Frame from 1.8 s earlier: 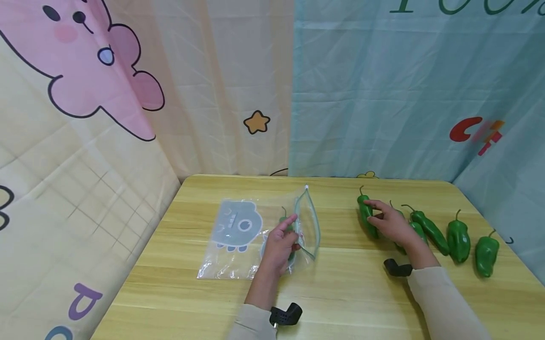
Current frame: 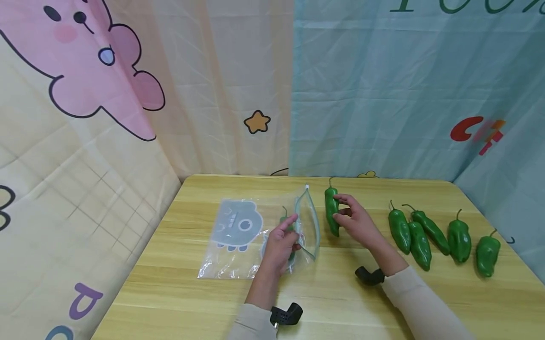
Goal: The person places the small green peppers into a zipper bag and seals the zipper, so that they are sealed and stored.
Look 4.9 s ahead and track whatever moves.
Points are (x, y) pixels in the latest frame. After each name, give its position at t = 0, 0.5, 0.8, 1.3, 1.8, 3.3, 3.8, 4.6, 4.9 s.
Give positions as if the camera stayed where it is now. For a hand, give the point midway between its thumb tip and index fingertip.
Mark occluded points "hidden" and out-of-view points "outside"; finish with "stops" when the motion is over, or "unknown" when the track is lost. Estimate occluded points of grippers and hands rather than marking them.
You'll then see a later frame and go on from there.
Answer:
slender green pepper: (332, 210) (321, 210) (315, 214) (313, 222) (310, 227) (304, 231) stops
right hand: (333, 206) (321, 207) (316, 211) (313, 217) (308, 221) (315, 219) (318, 214) (342, 207) (358, 209)

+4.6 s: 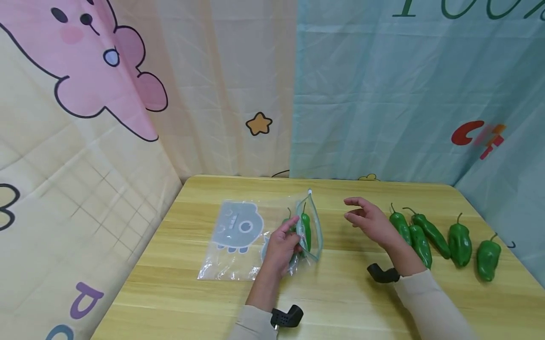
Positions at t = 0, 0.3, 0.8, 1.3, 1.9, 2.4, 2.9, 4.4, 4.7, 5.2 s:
glossy green pepper: (401, 231) (401, 231) (401, 231) (401, 231) (400, 233) (395, 231) (394, 231) (388, 228) stops
right hand: (343, 209) (359, 212) (385, 216) (396, 216) (395, 219) (390, 218) (387, 219) (380, 222) stops

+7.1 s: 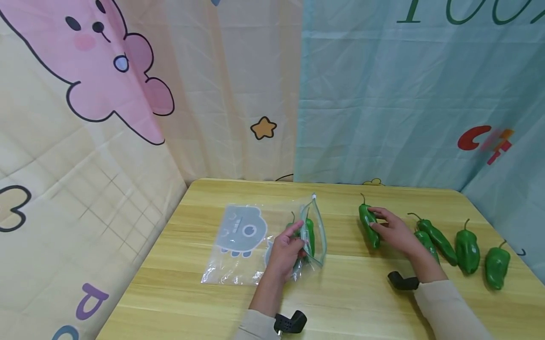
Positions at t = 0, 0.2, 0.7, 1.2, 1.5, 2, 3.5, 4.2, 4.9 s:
glossy green pepper: (369, 226) (365, 225) (353, 225) (339, 223) (333, 225) (324, 229) (316, 235) stops
right hand: (368, 216) (364, 216) (354, 216) (341, 215) (334, 216) (323, 221) (315, 225) stops

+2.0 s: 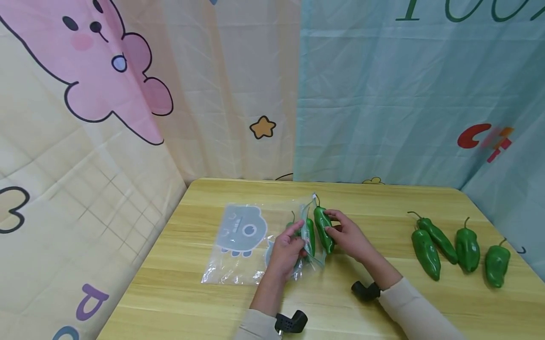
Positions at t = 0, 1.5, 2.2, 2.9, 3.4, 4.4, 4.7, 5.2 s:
glossy green pepper: (324, 229) (316, 234) (315, 237) (315, 237) (314, 237) stops
right hand: (323, 220) (315, 224) (316, 228) (315, 226) (315, 227) (318, 227) (327, 226) (354, 225)

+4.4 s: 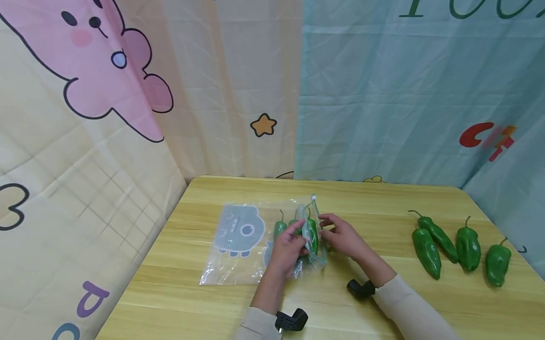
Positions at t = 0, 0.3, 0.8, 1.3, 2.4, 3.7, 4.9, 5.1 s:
plump tapered green pepper: (427, 252) (427, 252) (427, 252) (427, 252) (427, 252) (423, 251) (415, 250) (414, 251)
right hand: (318, 225) (328, 224) (355, 224) (382, 226) (436, 232) (426, 240) (415, 237) (415, 238)

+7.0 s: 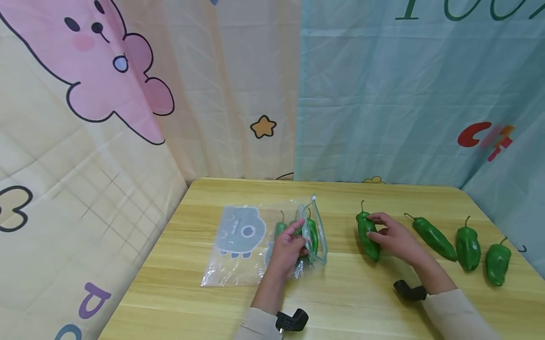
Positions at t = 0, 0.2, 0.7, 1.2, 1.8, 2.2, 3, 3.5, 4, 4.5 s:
plump tapered green pepper: (368, 236) (360, 234) (345, 229) (337, 226) (329, 223) (323, 230) (320, 233) (319, 237) (318, 241) (318, 242)
right hand: (366, 227) (359, 225) (345, 220) (337, 217) (329, 215) (322, 221) (319, 225) (318, 229) (315, 232) (314, 233)

